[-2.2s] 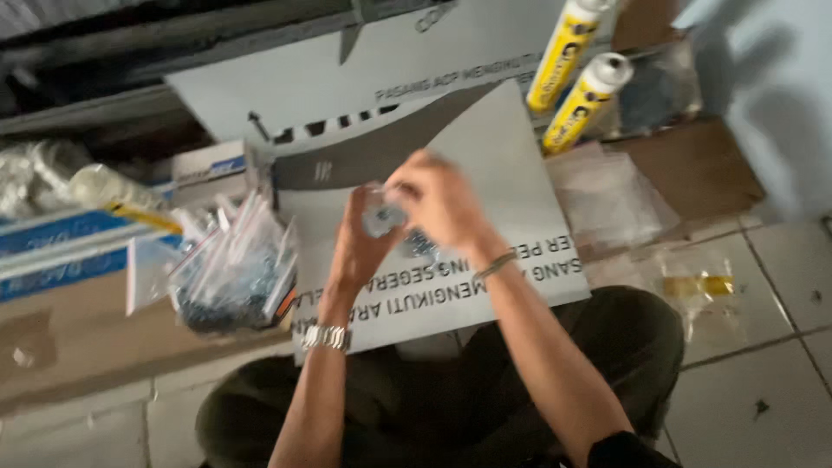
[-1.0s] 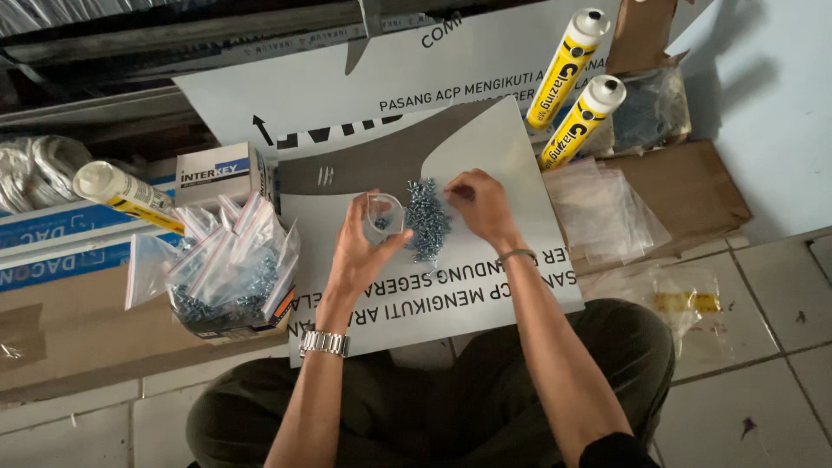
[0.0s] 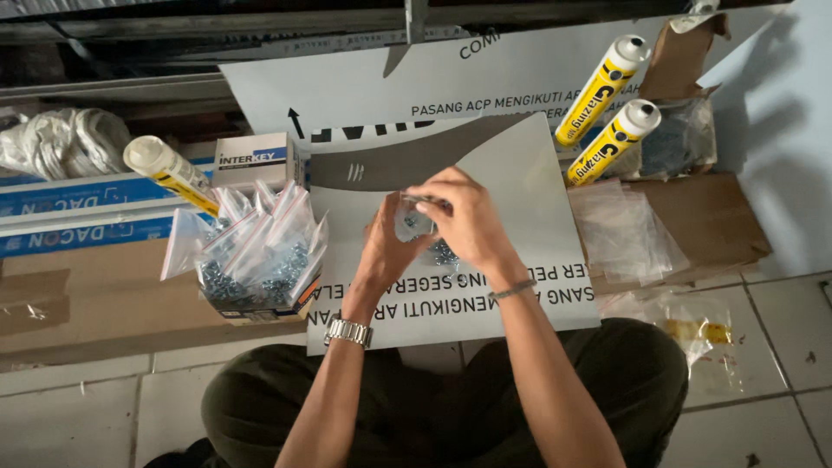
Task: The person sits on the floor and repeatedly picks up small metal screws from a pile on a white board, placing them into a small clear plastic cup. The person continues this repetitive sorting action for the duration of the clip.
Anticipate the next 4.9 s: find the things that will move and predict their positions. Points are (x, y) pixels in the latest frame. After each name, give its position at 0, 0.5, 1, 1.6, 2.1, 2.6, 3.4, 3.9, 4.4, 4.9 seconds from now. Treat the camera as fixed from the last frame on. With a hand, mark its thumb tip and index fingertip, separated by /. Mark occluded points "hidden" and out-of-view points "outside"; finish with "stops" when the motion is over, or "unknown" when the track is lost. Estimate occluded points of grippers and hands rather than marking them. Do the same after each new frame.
small clear zip bag of screws: (412, 220) (409, 220) (411, 227) (410, 229) (410, 231) (412, 229) (218, 180) (227, 208) (205, 200) (205, 200)
small clear zip bag with red seal: hidden hidden hidden hidden hidden hidden hidden (622, 216) (537, 194) (520, 205)
left hand: (439, 235)/(414, 192) (431, 242)/(402, 186) (401, 215)/(399, 213) (406, 212)/(402, 218) (407, 211)/(400, 219) (399, 217)/(393, 220) (182, 166)/(175, 159) (255, 213)/(221, 200) (479, 199)/(457, 183) (505, 199)/(486, 178)
right hand: (419, 204)/(409, 197) (428, 224)/(424, 233) (431, 206)/(417, 191) (416, 205)/(416, 212) (425, 207)/(424, 214) (430, 203)/(439, 215) (605, 218)/(612, 210) (619, 219)/(613, 218) (554, 203)/(557, 195) (515, 212)/(527, 192)

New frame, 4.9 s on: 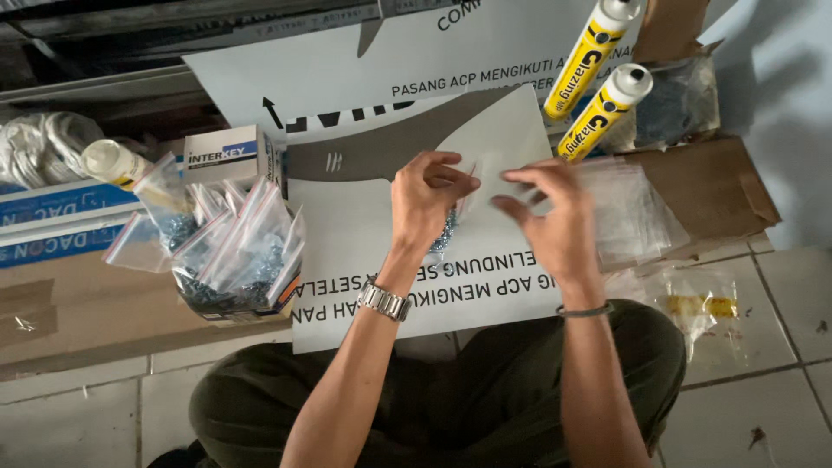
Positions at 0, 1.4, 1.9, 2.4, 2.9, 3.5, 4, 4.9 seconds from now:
small clear zip bag with red seal: (497, 189) (464, 208) (447, 207) (387, 199) (385, 208) stops
left hand: (481, 183)/(461, 160) (460, 219)/(450, 200) (455, 268)/(448, 179) (396, 220)/(374, 176) (395, 231)/(371, 182) (416, 236)/(385, 194) (415, 237)/(386, 186) (413, 237)/(386, 185)
right hand: (491, 196)/(503, 174) (460, 209)/(468, 194) (428, 226)/(445, 194) (442, 269)/(448, 253) (436, 272)/(432, 265) (440, 262)/(434, 256) (470, 243)/(471, 238) (506, 231)/(499, 222)

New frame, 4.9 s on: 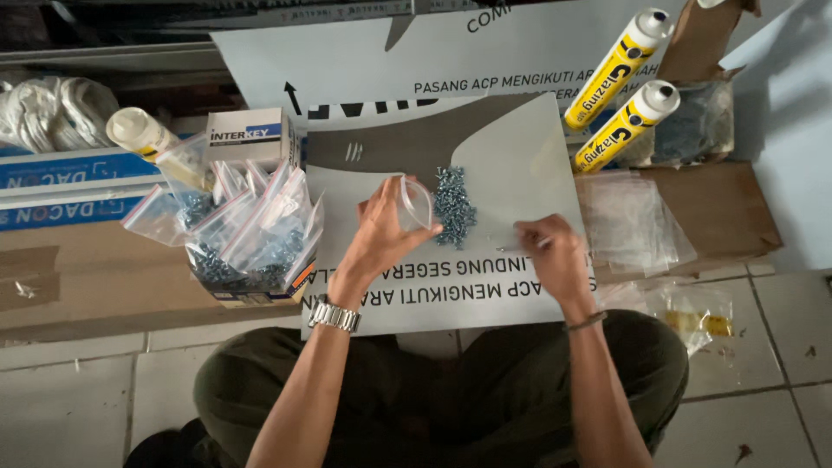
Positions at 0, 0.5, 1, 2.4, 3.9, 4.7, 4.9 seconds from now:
small clear zip bag with red seal: (415, 205) (415, 208) (411, 210) (384, 201) (388, 206) (381, 206) (367, 202)
pile of small metal screws: (452, 205) (452, 205) (452, 205) (474, 193) (483, 199) stops
left hand: (438, 231)/(415, 178) (438, 236)/(416, 184) (435, 234)/(413, 187) (412, 223)/(384, 175) (415, 227)/(390, 184) (411, 227)/(383, 182) (398, 225)/(368, 179)
right hand: (523, 235)/(517, 226) (483, 242)/(485, 240) (482, 238)/(488, 239) (463, 206)/(452, 183) (450, 173)/(451, 162) (438, 173)/(430, 163) (429, 180)/(431, 177)

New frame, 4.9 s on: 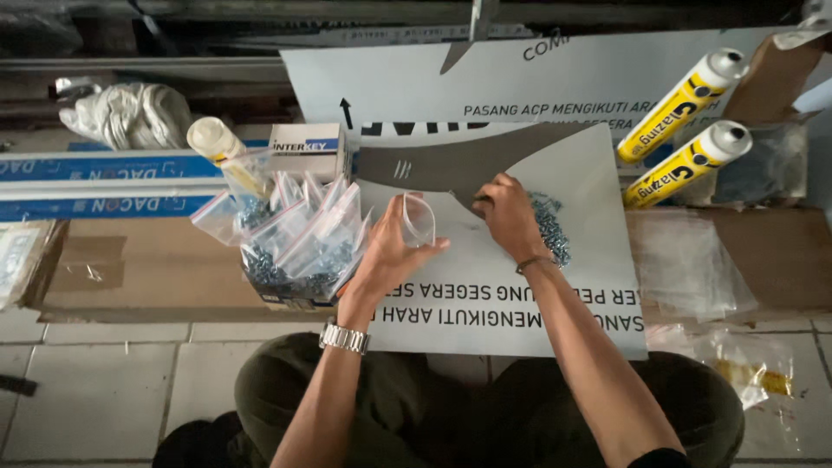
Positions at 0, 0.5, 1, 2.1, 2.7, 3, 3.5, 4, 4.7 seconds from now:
small clear zip bag with red seal: (417, 221) (431, 220) (422, 221) (448, 228) (445, 228) (447, 224) (450, 222) (442, 219) (447, 212)
left hand: (446, 247)/(420, 199) (458, 248)/(432, 201) (447, 243)/(424, 199) (470, 255)/(451, 210) (467, 252)/(447, 205) (468, 248)/(448, 208) (471, 250)/(450, 208) (462, 244)/(441, 199) (472, 237)/(451, 199)
right hand: (476, 203)/(478, 200) (452, 203)/(444, 199) (467, 202)/(470, 198) (544, 185)/(538, 176) (523, 195)/(533, 191) (513, 195)/(517, 194) (511, 182)/(503, 179) (508, 206)/(512, 204) (520, 186)/(515, 184)

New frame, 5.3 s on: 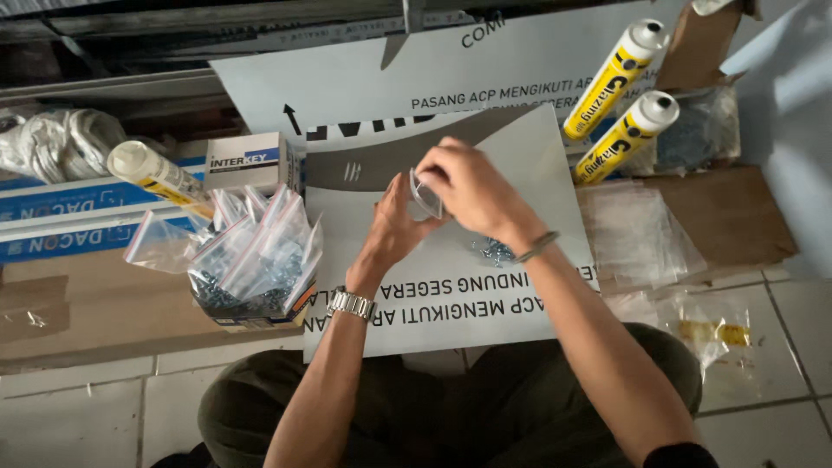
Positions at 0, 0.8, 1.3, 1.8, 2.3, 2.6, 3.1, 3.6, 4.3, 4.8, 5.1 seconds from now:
small clear zip bag with red seal: (425, 196) (406, 203) (413, 205) (416, 210) (406, 211) (403, 215) (404, 214) (403, 214) (400, 216) (405, 217) (414, 217)
left hand: (445, 222)/(420, 181) (430, 226)/(411, 190) (437, 229)/(417, 191) (441, 239)/(417, 194) (432, 239)/(410, 195) (428, 236)/(407, 197) (430, 236)/(407, 195) (429, 241)/(403, 204) (425, 240)/(399, 192) (429, 242)/(407, 202) (434, 242)/(411, 202)
right hand: (423, 176)/(420, 172) (505, 218)/(502, 209) (513, 203)/(512, 193) (457, 173)/(448, 168) (463, 206)/(461, 201) (476, 177)/(480, 168) (452, 178)/(455, 177) (484, 154)/(485, 149) (522, 171)/(514, 158) (493, 172)/(492, 163) (414, 203)/(408, 194)

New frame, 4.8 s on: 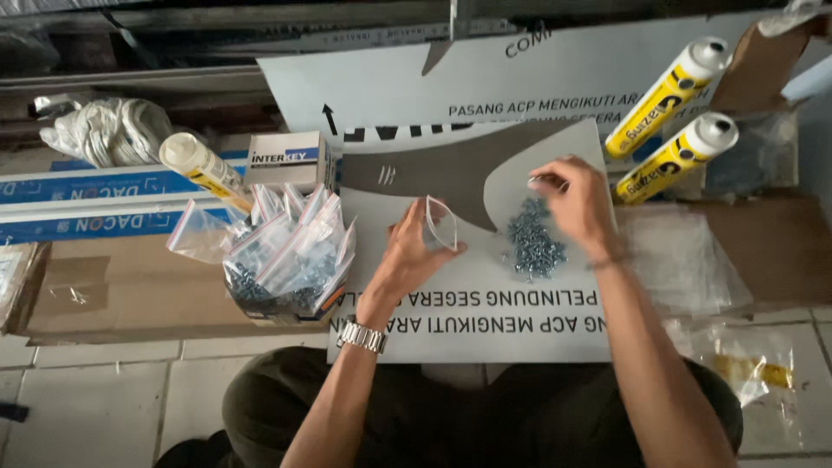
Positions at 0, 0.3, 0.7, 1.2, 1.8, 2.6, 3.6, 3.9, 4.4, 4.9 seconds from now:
right hand: (532, 185)/(532, 176) (454, 212)/(448, 203) (554, 220)/(546, 203) (543, 214)/(546, 201) (547, 208)/(551, 199) (562, 227)/(560, 213) (565, 252)/(565, 246) (568, 250)/(562, 241) (456, 219)/(447, 215) (535, 204)/(537, 196)

